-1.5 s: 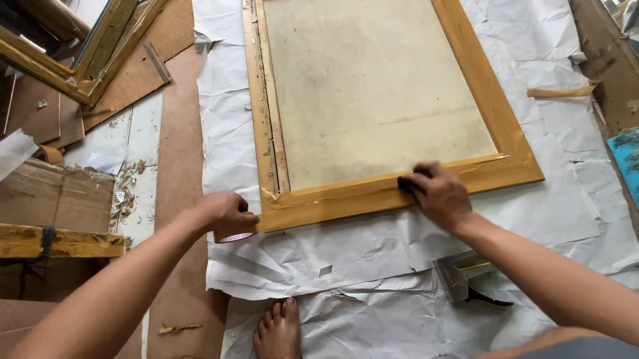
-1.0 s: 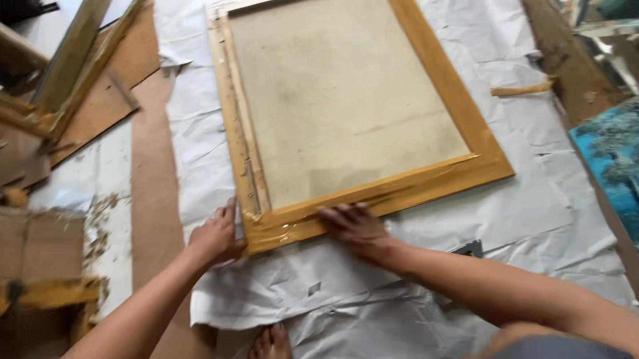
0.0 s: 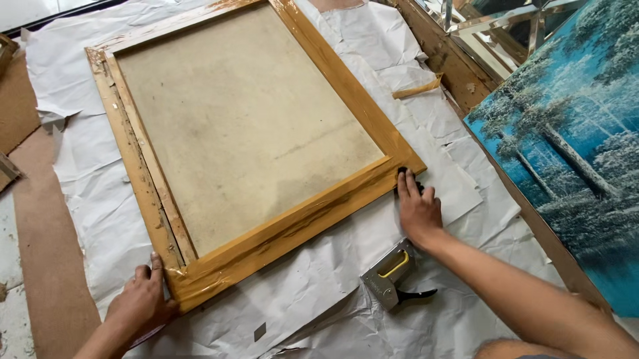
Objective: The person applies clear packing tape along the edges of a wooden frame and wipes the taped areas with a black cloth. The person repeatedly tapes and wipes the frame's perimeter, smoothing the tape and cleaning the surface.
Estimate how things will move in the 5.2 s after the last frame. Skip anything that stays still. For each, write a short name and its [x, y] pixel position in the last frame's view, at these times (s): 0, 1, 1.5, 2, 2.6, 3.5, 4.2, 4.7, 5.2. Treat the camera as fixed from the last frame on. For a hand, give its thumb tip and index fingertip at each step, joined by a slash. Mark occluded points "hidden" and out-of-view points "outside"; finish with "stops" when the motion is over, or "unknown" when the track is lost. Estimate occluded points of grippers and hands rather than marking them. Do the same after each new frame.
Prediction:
roll of brown packing tape: [155, 321] [151, 319] [156, 319] [152, 315] [148, 302] [151, 307] [153, 301] [153, 301] [142, 325]
black cloth: [409, 182] [205, 282] [196, 307] [180, 300] [306, 310] stops
small metal cutter blade: [260, 332] [260, 332] [260, 332] [260, 332] [260, 332] [162, 276] [153, 288] [154, 290] [184, 290]
left hand: [179, 301]/[155, 255] [149, 310]/[138, 318] [145, 308]/[138, 318] [142, 300]/[137, 312] [142, 294]/[137, 301] [138, 301]/[137, 309] [142, 288]/[145, 298] [144, 291]/[136, 305] [133, 336]/[121, 347]
right hand: [414, 196]/[404, 169] [228, 298]/[189, 292] [218, 315]/[185, 320] [197, 302]/[168, 305] [265, 318]/[255, 304] [163, 282]/[161, 280] [160, 293]/[157, 287] [158, 296]/[159, 290] [195, 323]/[171, 305]

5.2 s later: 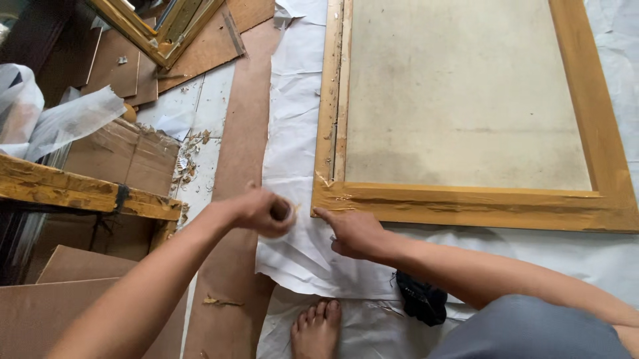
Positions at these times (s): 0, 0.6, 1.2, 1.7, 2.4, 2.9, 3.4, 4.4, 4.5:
roll of brown packing tape: [279, 215] [264, 231] stops
black cloth: [421, 297] [421, 297] [421, 297] [421, 297] [421, 297] [421, 297] [421, 297] [486, 201] [484, 193]
small metal cutter blade: [338, 210] [366, 227] [352, 163] [334, 179] [538, 180] [608, 187] [599, 187] [616, 249] [616, 249]
left hand: [292, 223]/[278, 225] [328, 244]/[327, 203] [348, 216]/[333, 175] [339, 214]/[328, 177] [391, 248]/[388, 203] [440, 236]/[457, 199] [441, 236]/[459, 200] [453, 221]/[445, 203] [433, 228]/[432, 205]
right hand: [334, 242]/[318, 215] [372, 241]/[364, 231] [352, 164]/[359, 160] [337, 184]/[341, 179] [538, 188]/[540, 188] [619, 191]/[620, 187] [610, 189]/[610, 188] [493, 210]/[491, 188] [496, 209]/[488, 186]

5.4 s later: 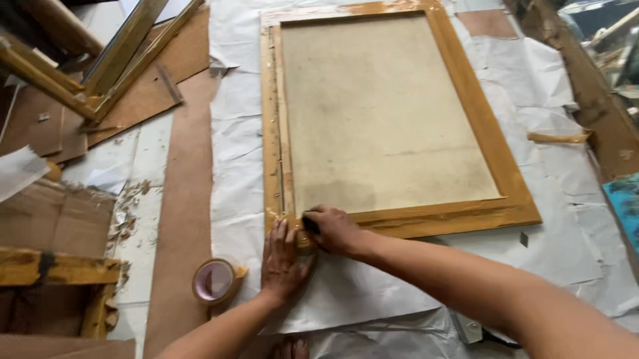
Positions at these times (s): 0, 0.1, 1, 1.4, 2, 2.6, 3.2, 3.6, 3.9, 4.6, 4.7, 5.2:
wooden picture frame: [377, 105] [377, 105] [377, 105] [377, 105] [377, 105] [369, 108] [416, 114] [401, 107] [373, 109] [395, 134] [391, 138] [406, 128]
black cloth: [310, 224] [298, 223] [499, 201] [500, 202] [409, 220] [343, 291] [401, 308] stops
left hand: [314, 254]/[294, 227] [311, 254]/[293, 229] [313, 255]/[296, 229] [313, 258]/[297, 231] [310, 258]/[295, 231] [270, 185]/[258, 195] [304, 114]/[324, 117] [327, 143]/[328, 144] [336, 180]/[328, 188] [414, 231]/[420, 237] [432, 257]/[432, 248] [226, 298]/[215, 297]
right hand: [310, 232]/[305, 218] [299, 231]/[292, 215] [495, 212]/[486, 200] [503, 211]/[494, 192] [409, 228]/[411, 213] [341, 309]/[329, 292] [524, 226]/[513, 243] [571, 198]/[559, 233] [550, 161]/[527, 181] [547, 144]/[541, 150] [530, 156]/[526, 162] [503, 152]/[497, 171]

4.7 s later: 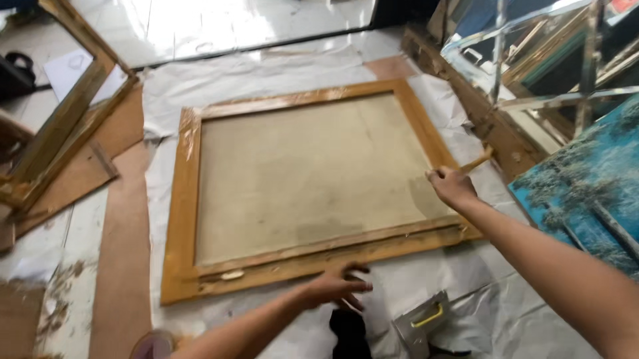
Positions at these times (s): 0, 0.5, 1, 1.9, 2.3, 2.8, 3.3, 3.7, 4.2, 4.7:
roll of brown packing tape: [155, 347] [163, 354] [260, 266] [296, 245] [250, 268] [255, 265] [253, 257] [255, 256] [258, 256] [263, 259]
black cloth: [349, 334] [349, 334] [349, 334] [349, 334] [349, 334] [349, 334] [349, 334] [349, 334] [349, 334] [355, 354]
left hand: [362, 277]/[366, 268] outside [244, 285]/[262, 265] [296, 265]/[297, 237] [253, 270]/[244, 266] [264, 255]/[255, 250] [263, 248]/[252, 247] [263, 248]/[253, 246] [269, 247]/[262, 243] [284, 253]/[274, 247]
right hand: [431, 170]/[434, 176] [415, 170]/[417, 186] [276, 202]/[258, 233] [445, 185]/[445, 186] [482, 215]/[484, 222] [473, 208]/[480, 214] [471, 209]/[479, 217] [471, 209]/[478, 215] [473, 214]/[494, 213] outside/[348, 353]

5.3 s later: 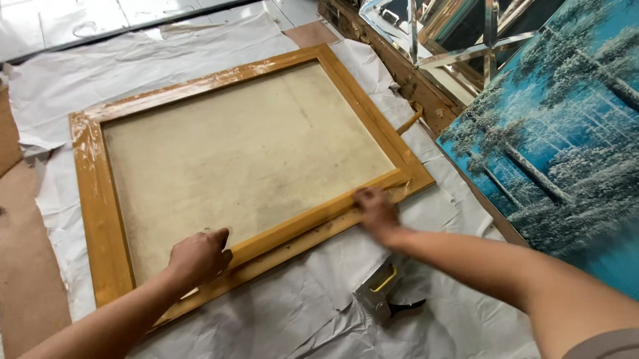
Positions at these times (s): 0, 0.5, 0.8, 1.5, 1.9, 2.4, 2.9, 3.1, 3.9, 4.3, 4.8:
roll of brown packing tape: [212, 264] [211, 260] [208, 264] outside [22, 356] [33, 353] [78, 329] [91, 329] [79, 333] [84, 332] hidden
black cloth: [361, 200] [406, 178] [414, 176] [406, 179] [408, 180] [381, 197] [187, 289] [148, 305] [140, 301] [127, 298] [240, 339]
left hand: [229, 254]/[220, 249] [229, 254]/[219, 249] [228, 252]/[217, 246] [43, 332]/[34, 337] [59, 326]/[48, 327] [74, 321]/[63, 320] [106, 306]/[99, 305] [107, 302]/[103, 303] [75, 336]/[84, 323] [84, 332]/[96, 323] [248, 233]/[244, 228]
right hand: [368, 207]/[357, 196] [402, 191]/[398, 172] [416, 185]/[410, 173] [410, 181]/[406, 179] [413, 181]/[410, 179] [377, 188]/[385, 190] [202, 289]/[191, 284] [161, 315]/[146, 305] [146, 308]/[132, 304] [137, 309]/[127, 304] [278, 259]/[280, 263]

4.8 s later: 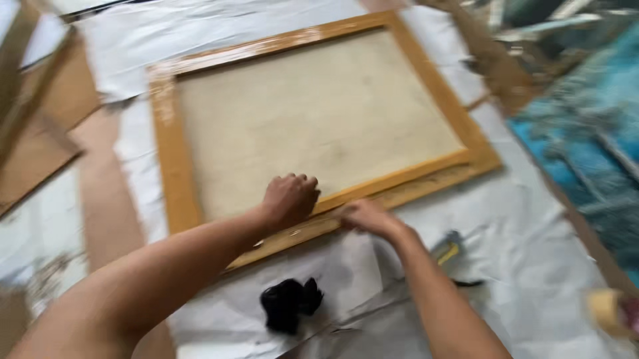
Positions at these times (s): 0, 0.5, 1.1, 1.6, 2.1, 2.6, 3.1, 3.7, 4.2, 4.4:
roll of brown packing tape: hidden hidden [144, 272] [148, 261] [153, 255] [155, 251] [131, 243] [176, 201] [280, 171] [282, 174]
small metal cutter blade: [462, 184] [465, 180] [323, 176] [190, 242] [194, 243] [182, 245] [193, 266] [207, 293] [311, 182] hidden
left hand: [309, 197]/[305, 192] [397, 212]/[402, 199] [206, 198]/[188, 194] [169, 266]/[154, 266] [175, 237]/[164, 248] [179, 234]/[170, 244] [162, 225]/[151, 233] [184, 177]/[180, 185] [291, 152]/[280, 168] [295, 165]/[283, 176]
right hand: [340, 224]/[338, 229] [464, 181]/[471, 180] [324, 180]/[328, 176] [196, 244]/[198, 234] [201, 247]/[203, 238] [193, 248]/[190, 243] [199, 272]/[201, 271] [211, 296]/[212, 288] [328, 164]/[303, 180] [326, 163]/[329, 177]

